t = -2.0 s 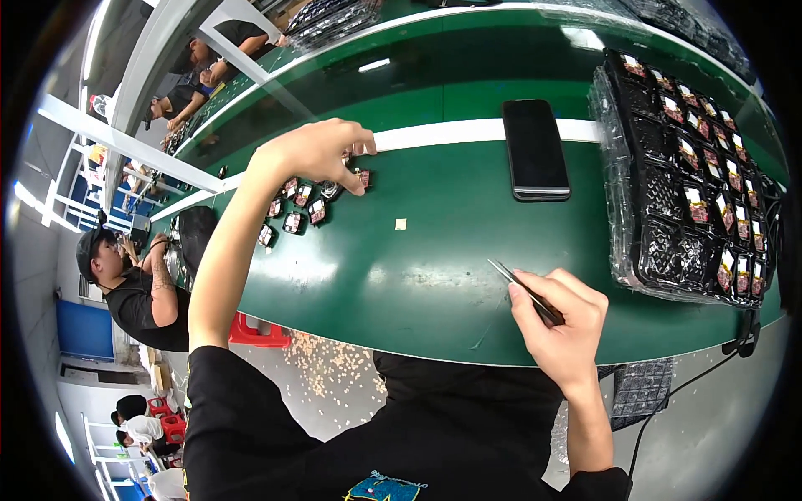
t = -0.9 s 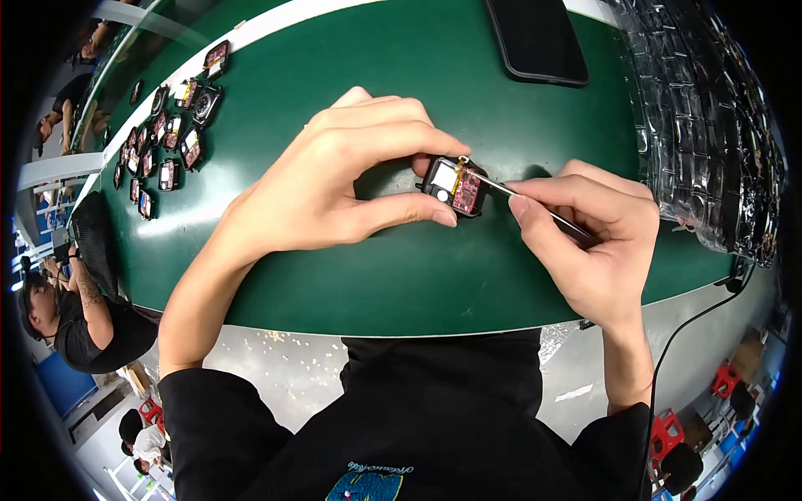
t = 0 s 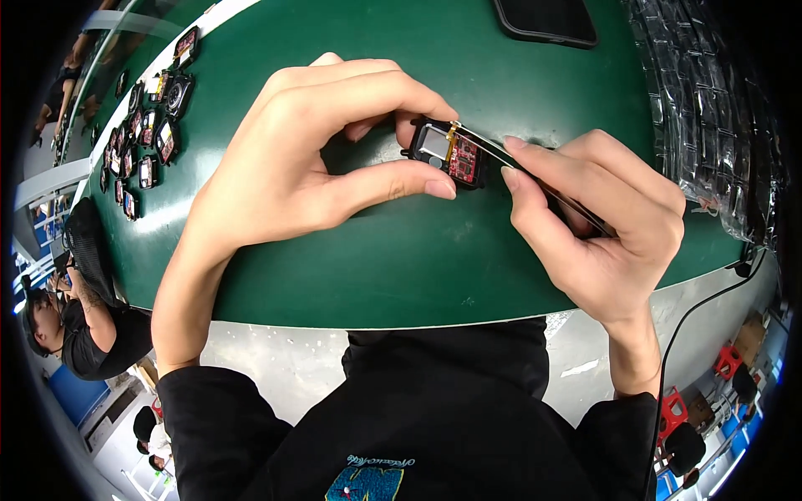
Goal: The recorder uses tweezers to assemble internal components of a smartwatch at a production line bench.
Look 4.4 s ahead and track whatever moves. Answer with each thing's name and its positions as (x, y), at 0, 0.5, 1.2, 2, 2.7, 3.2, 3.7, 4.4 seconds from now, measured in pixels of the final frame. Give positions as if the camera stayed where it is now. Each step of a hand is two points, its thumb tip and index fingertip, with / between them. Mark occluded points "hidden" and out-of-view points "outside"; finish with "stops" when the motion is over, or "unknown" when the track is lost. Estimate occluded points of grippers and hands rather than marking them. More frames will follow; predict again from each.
metal tweezers: (533, 178) (523, 178) (521, 185) (555, 174) (544, 176) (550, 176) (552, 164) (549, 173)
open black smartwatch case: (449, 153) (434, 165) (435, 170) (466, 10) hidden hidden hidden hidden
open black smartwatch case: hidden hidden hidden hidden hidden (164, 42) (321, 47) (424, 158)
left hand: (423, 201)/(443, 119) (402, 226)/(434, 129) (409, 225)/(437, 140) (457, 84)/outside unknown
right hand: (525, 174)/(515, 141) (521, 180)/(509, 158) (519, 186)/(505, 164) (541, 170)/(540, 140) (526, 171)/(523, 139) (536, 171)/(537, 143) (541, 159)/(544, 135) (535, 168)/(533, 148)

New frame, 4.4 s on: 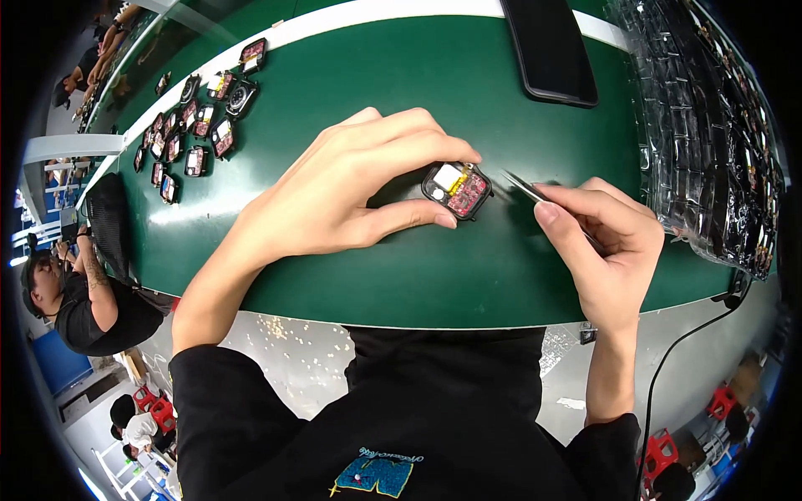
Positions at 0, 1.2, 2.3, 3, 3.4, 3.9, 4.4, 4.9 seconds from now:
metal tweezers: (551, 209) (524, 210) (514, 214) (565, 229) (556, 222) (572, 159) (562, 27) (568, 17)
open black smartwatch case: (456, 189) (459, 188) (446, 193) (669, 18) (726, 82) stops
open black smartwatch case: hidden hidden hidden hidden hidden (214, 48) (232, 33) (432, 141)
left hand: (436, 226)/(466, 159) (444, 230)/(462, 160) (426, 237)/(453, 173) (651, 62)/outside unknown
right hand: (541, 205)/(541, 189) (520, 205)/(511, 180) (511, 210)/(500, 192) (555, 219)/(556, 198) (544, 217)/(547, 191) (539, 174)/(574, 170) (519, 61)/(576, 50) (521, 48)/(578, 47)

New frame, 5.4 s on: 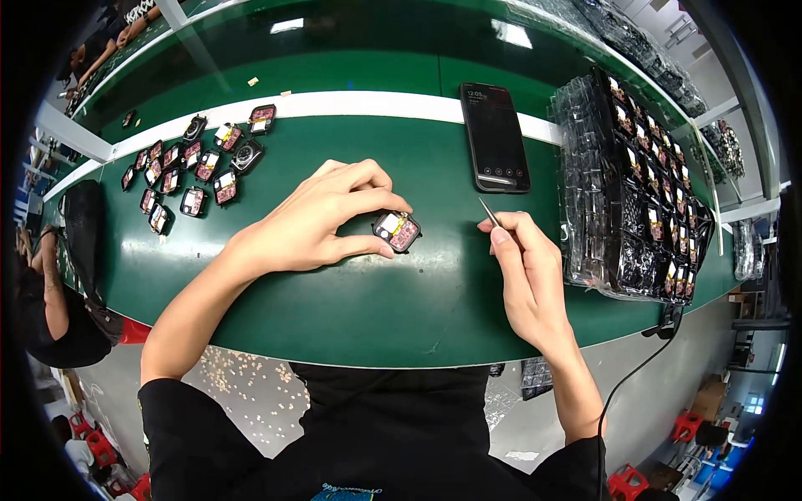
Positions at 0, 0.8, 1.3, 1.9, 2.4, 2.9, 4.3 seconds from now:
metal tweezers: (494, 220) (465, 263) (461, 267) (465, 262) (456, 256) (465, 265) (459, 269)
open black smartwatch case: (396, 230) (415, 249) stops
left hand: (389, 258)/(408, 212) (399, 284)/(418, 229) (404, 289)/(417, 234) (409, 280)/(413, 230) (398, 286)/(413, 227) (390, 292)/(411, 234) (393, 282)/(413, 232)
right hand: (492, 231)/(488, 226) (461, 262)/(455, 251) (454, 268)/(450, 252) (458, 267)/(459, 244) (460, 260)/(454, 242) (463, 266)/(455, 252) (458, 266)/(454, 257)

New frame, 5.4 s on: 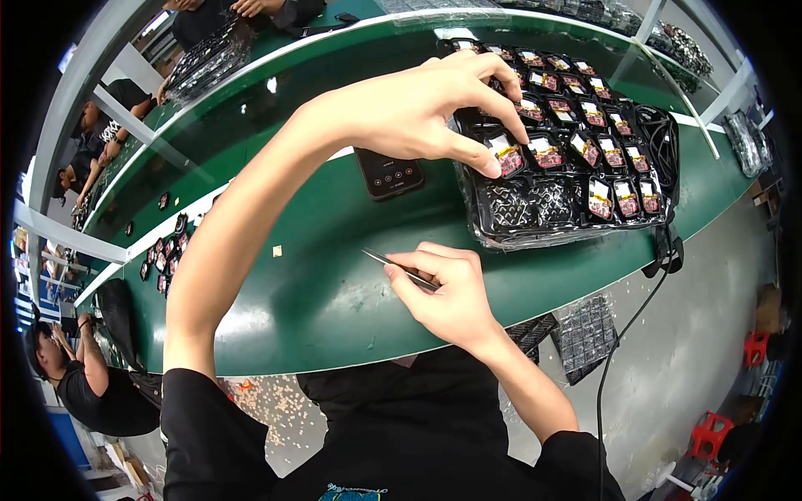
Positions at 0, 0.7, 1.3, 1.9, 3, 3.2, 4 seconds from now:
metal tweezers: (401, 269) (404, 275) (415, 258) (404, 272) (394, 272) stops
open black smartwatch case: hidden (173, 194) (352, 263) (358, 275) (351, 275) stops
left hand: (490, 170)/(520, 134) (182, 194)/(171, 187) (344, 285)/(358, 231) (349, 303)/(354, 258) (339, 307)/(347, 259) stops
right hand: (393, 270)/(387, 257) (400, 274)/(395, 260) (413, 261)/(410, 247) (402, 272)/(396, 264) (394, 272)/(380, 260) (394, 275)/(383, 265) (396, 278)/(382, 267)

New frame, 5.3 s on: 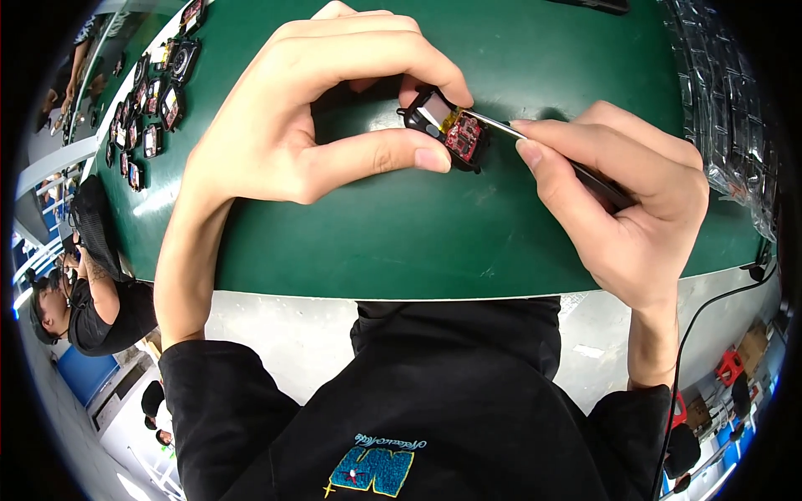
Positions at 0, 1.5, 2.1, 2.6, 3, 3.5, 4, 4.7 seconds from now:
metal tweezers: (545, 153) (600, 171) (583, 162) (590, 160) (574, 140) (544, 147) stops
open black smartwatch case: (192, 14) (192, 14) (191, 10) (455, 97) (450, 122) (447, 129) (447, 124) (439, 127)
right hand: (539, 150)/(523, 126) (588, 167)/(586, 137) (569, 153)/(568, 125) (577, 154)/(577, 128) (571, 144)/(567, 124) (541, 148)/(527, 130) (536, 144)/(524, 122) (534, 143)/(517, 114)

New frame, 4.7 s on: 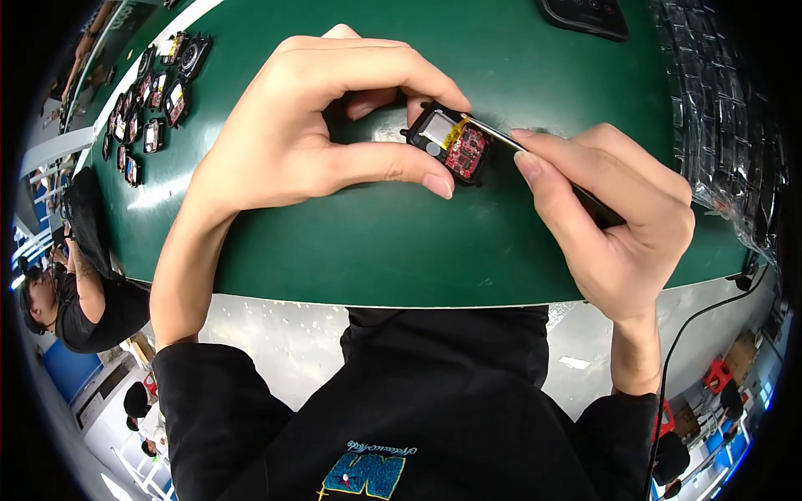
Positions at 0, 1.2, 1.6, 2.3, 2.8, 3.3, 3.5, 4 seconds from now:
metal tweezers: (539, 164) (532, 176) (569, 206) (555, 214) (561, 213) (573, 182) (566, 176) (542, 151)
open black smartwatch case: (450, 143) (442, 148) (399, 122) hidden (779, 214) (779, 214) (779, 214) hidden
open black smartwatch case: hidden hidden hidden hidden outside (430, 111) (441, 101) (455, 124)
left hand: (418, 204)/(451, 106) (419, 206)/(452, 119) (391, 166)/(401, 82) unknown
right hand: (535, 161)/(521, 133) (531, 172)/(520, 151) (559, 204)/(560, 180) (548, 211)/(550, 182) (546, 209)/(550, 180) (571, 194)/(574, 171) (563, 180)/(562, 157) (534, 148)/(522, 129)

